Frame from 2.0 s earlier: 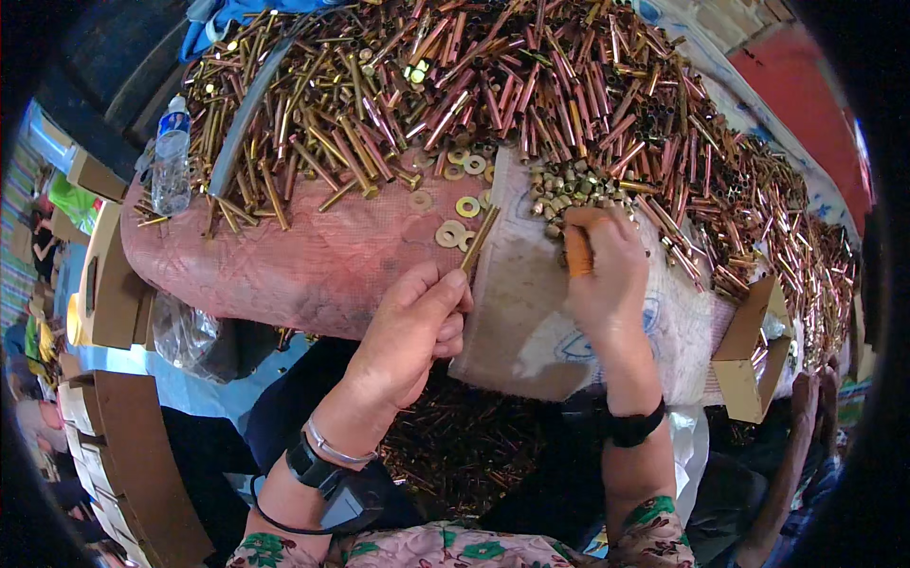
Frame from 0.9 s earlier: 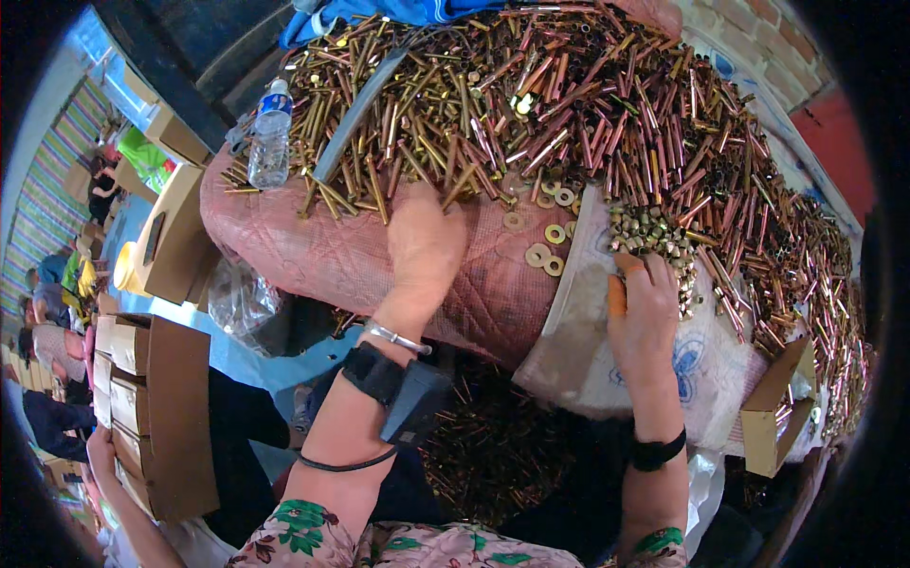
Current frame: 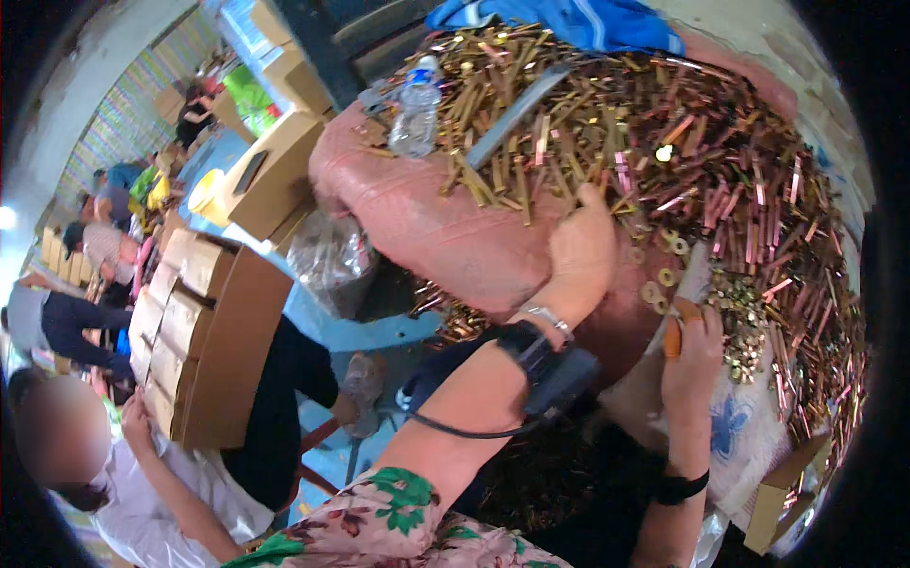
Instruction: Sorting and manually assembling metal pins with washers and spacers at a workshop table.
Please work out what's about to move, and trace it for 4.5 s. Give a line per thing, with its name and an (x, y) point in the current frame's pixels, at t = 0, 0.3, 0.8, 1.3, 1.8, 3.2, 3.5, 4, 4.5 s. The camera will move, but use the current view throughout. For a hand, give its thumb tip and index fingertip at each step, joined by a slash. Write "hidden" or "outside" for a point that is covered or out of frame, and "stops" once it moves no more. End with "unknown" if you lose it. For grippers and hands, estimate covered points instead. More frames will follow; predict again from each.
long brass bolt: hidden hidden (600, 239) (588, 402) (585, 484) (545, 541) (564, 527) (583, 479) (580, 438)
copper-coloured spacer sleeve: hidden hidden (625, 248) (616, 414) (646, 470) (601, 531) (567, 526) (587, 478) (584, 436)
left hand: (600, 217)/(590, 206) (589, 211)/(583, 204) (598, 266)/(587, 266) (586, 425)/(590, 430) (566, 504)/(572, 508) (557, 505)/(570, 537) (561, 505)/(573, 527) (571, 487)/(571, 493) (568, 447)/(566, 453)
right hand: (681, 320)/(685, 301) (665, 315)/(667, 293) (642, 318)/(647, 290) (618, 422)/(618, 407) (655, 477)/(651, 463) (606, 532)/(612, 516) (569, 530)/(573, 519) (655, 475)/(659, 457) (654, 366)/(666, 331)

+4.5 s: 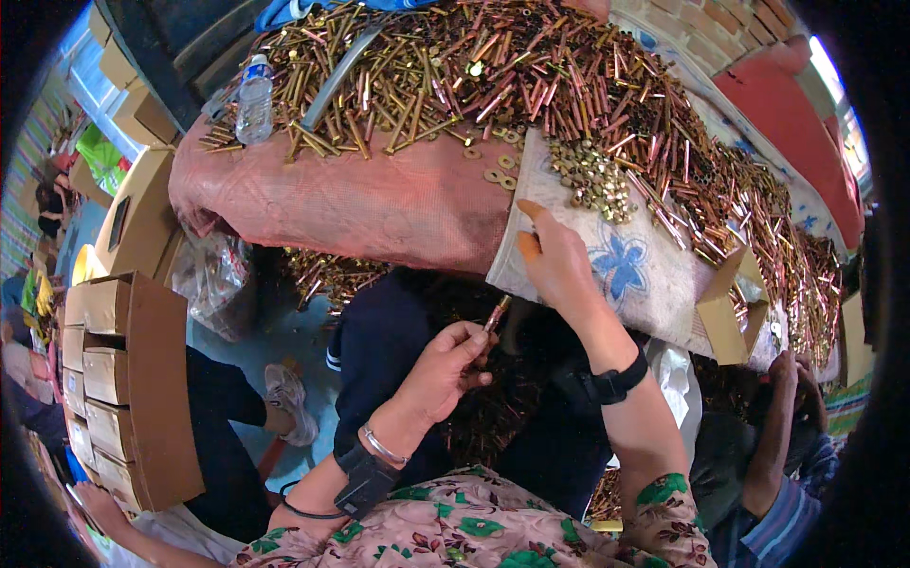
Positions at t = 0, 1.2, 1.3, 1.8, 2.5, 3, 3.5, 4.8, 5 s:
long brass bolt: (492, 321) (499, 318) (499, 318) (512, 334) (517, 342) (520, 348) (516, 354) (513, 362) (516, 363)
copper-coloured spacer sleeve: (495, 317) (502, 314) (500, 316) (515, 332) (520, 340) (525, 345) (521, 351) (518, 359) (521, 361)
small brass cone nut: hidden hidden hidden (545, 330) (546, 333) (548, 332) (540, 339) (537, 350) (541, 351)
left hand: (485, 333)/(487, 341) (492, 332)/(498, 340) (490, 332)/(496, 340) (503, 343)/(505, 353) (507, 351)/(509, 358) (510, 355)/(510, 363) (506, 362)/(505, 368) (506, 366)/(504, 376) (508, 367)/(507, 377)
right hand: (528, 233)/(527, 201) (588, 216)/(594, 211) (586, 235)/(590, 229) (557, 329)/(546, 317) (560, 334)/(549, 322) (558, 334)/(549, 322) (548, 337)/(542, 332) (545, 345)/(543, 340) (547, 347)/(545, 343)

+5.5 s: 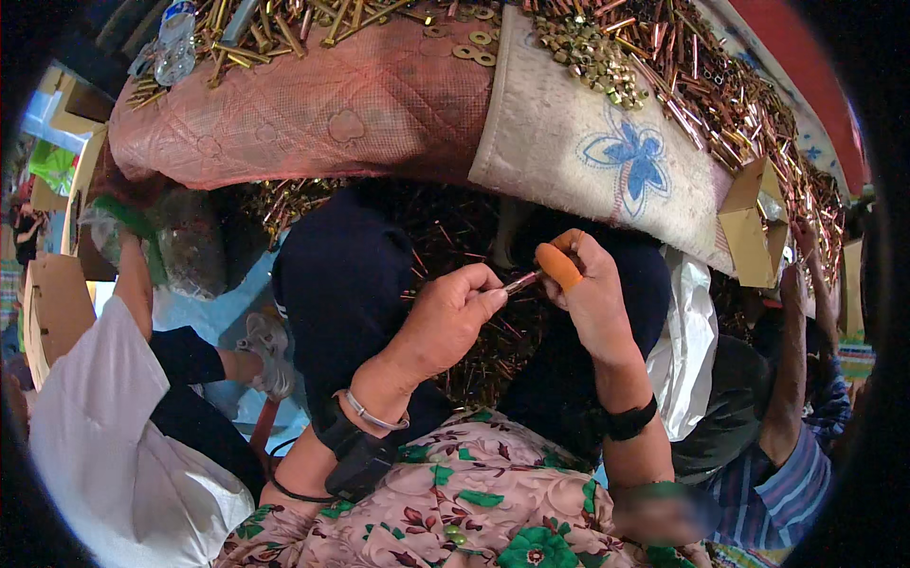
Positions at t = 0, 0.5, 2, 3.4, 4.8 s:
left hand: (501, 295)/(498, 302) (503, 297)/(499, 303) (501, 285)/(497, 273) (423, 27)/(412, 26) (427, 149)/(433, 140)
right hand: (543, 251)/(546, 259) (549, 258)/(546, 266) (680, 137)/(687, 115) (584, 102)/(581, 78) (448, 61)/(456, 45)

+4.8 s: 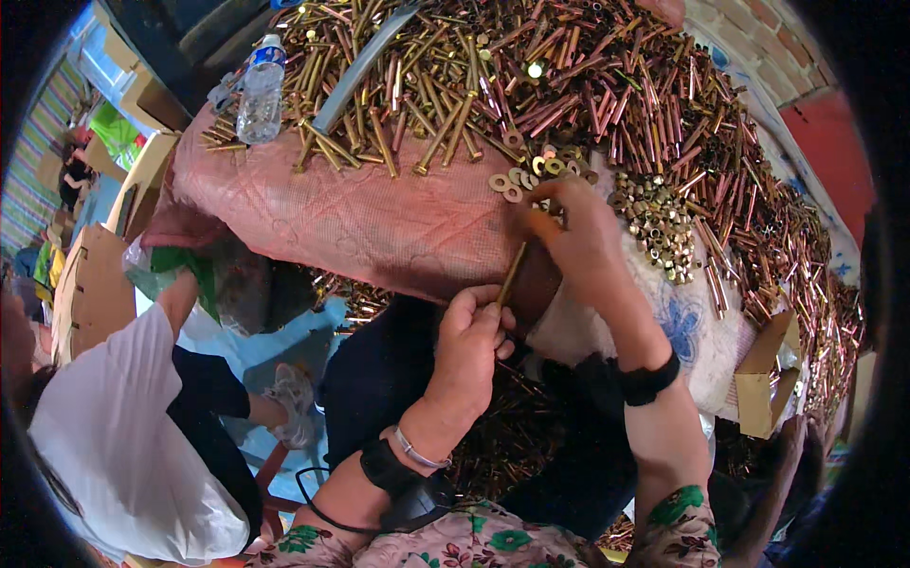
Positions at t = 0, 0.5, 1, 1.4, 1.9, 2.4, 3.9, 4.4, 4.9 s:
long brass bolt: (510, 277) (544, 299) (567, 301) (586, 308) (606, 337) (598, 326) (591, 346) (589, 337) (582, 328)
copper-coloured spacer sleeve: hidden hidden hidden hidden hidden hidden (595, 341) (589, 337) (582, 328)
left hand: (498, 303)/(504, 292) (521, 314)/(530, 304) (546, 313)/(548, 308) (566, 330)/(566, 334) (581, 354)/(585, 353) (585, 358)/(589, 357) (585, 343)/(586, 359) (574, 349)/(578, 357) (564, 344)/(566, 350)
right hand: (534, 218)/(544, 200) (565, 280)/(568, 262) (545, 340)/(556, 323) (707, 295)/(713, 285) (692, 270)/(697, 252) (717, 296)/(722, 287) (622, 326)/(618, 324) (638, 252)/(648, 238) (639, 308)/(630, 293)

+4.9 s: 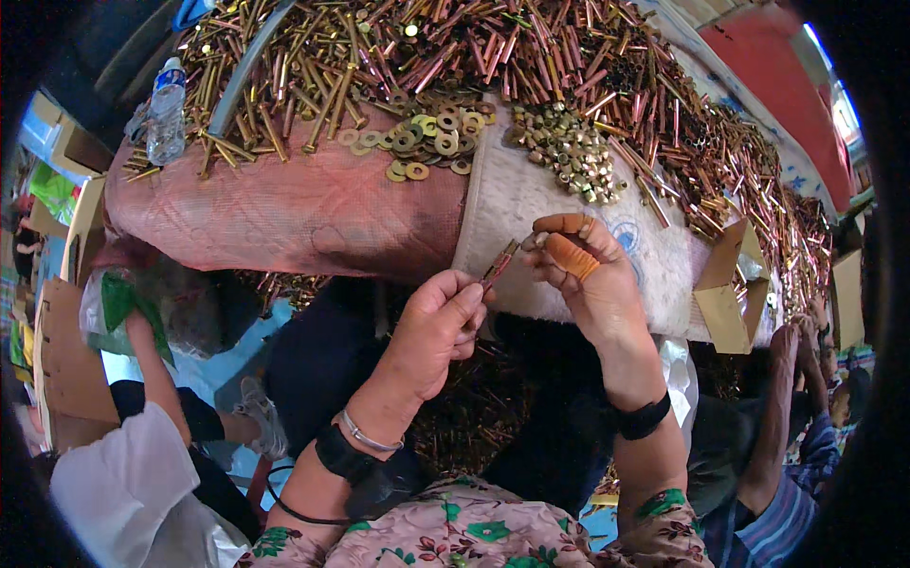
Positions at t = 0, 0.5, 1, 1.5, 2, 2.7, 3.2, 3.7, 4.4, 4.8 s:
long brass bolt: (496, 268) (512, 276) (513, 280) (514, 286) (521, 294) (527, 310) (525, 318) (521, 325) (519, 328) (500, 348)
copper-coloured spacer sleeve: (496, 268) (513, 275) (514, 279) (515, 285) (522, 293) (529, 309) (529, 315) (525, 323) (525, 327) (506, 346)
small brass cone nut: (540, 240) (548, 255) (549, 259) (551, 266) (561, 280) (558, 290) (557, 301) (554, 309) (553, 314) (528, 337)
left hand: (479, 288)/(486, 295) (491, 295)/(495, 305) (493, 297)/(498, 307) (494, 300)/(499, 310) (502, 306)/(504, 315) (509, 320)/(507, 330) (507, 324)/(506, 339) (505, 326)/(502, 345) (503, 331)/(501, 345) (503, 349)/(500, 360)
right hand: (554, 236)/(543, 222) (565, 261)/(558, 239) (559, 271)/(558, 243) (570, 270)/(561, 248) (584, 281)/(572, 262) (564, 300)/(562, 284) (561, 306)/(562, 288) (559, 308)/(560, 297) (554, 300)/(552, 305) (542, 328)/(544, 326)

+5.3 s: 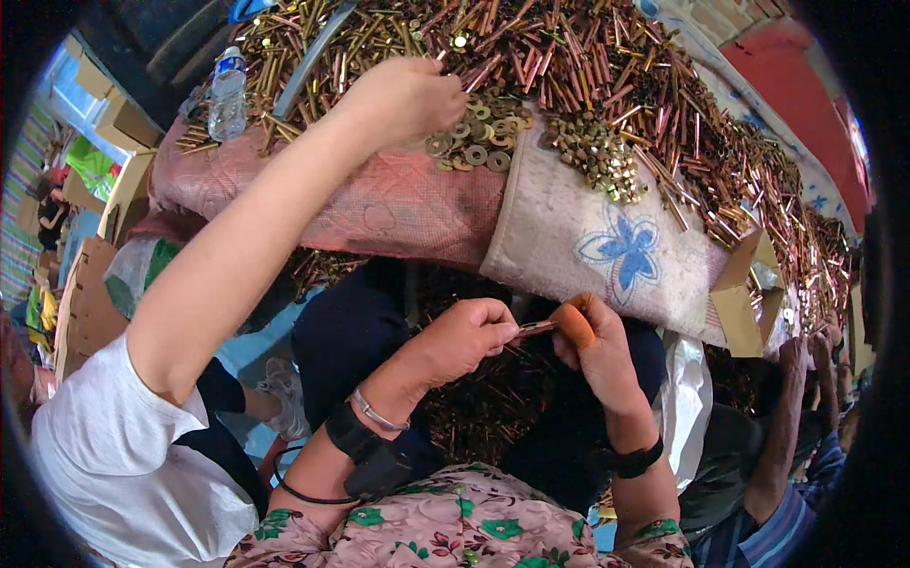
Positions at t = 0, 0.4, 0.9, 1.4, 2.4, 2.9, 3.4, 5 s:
long brass bolt: hidden hidden hidden hidden (405, 133) (467, 175) (468, 180) (522, 186)
left hand: (515, 330)/(511, 343) (512, 330)/(509, 343) (498, 332)/(492, 336) (489, 263)/(485, 257) (406, 154)/(409, 162) (457, 205)/(465, 206) (460, 206)/(468, 207) (498, 201)/(502, 210)
right hand: (559, 317)/(558, 315) (554, 313)/(553, 316) (557, 305)/(561, 308) (613, 222)/(616, 224) (503, 175)/(509, 162) (510, 180)/(511, 165) (516, 164)/(516, 155) (577, 174)/(576, 157)

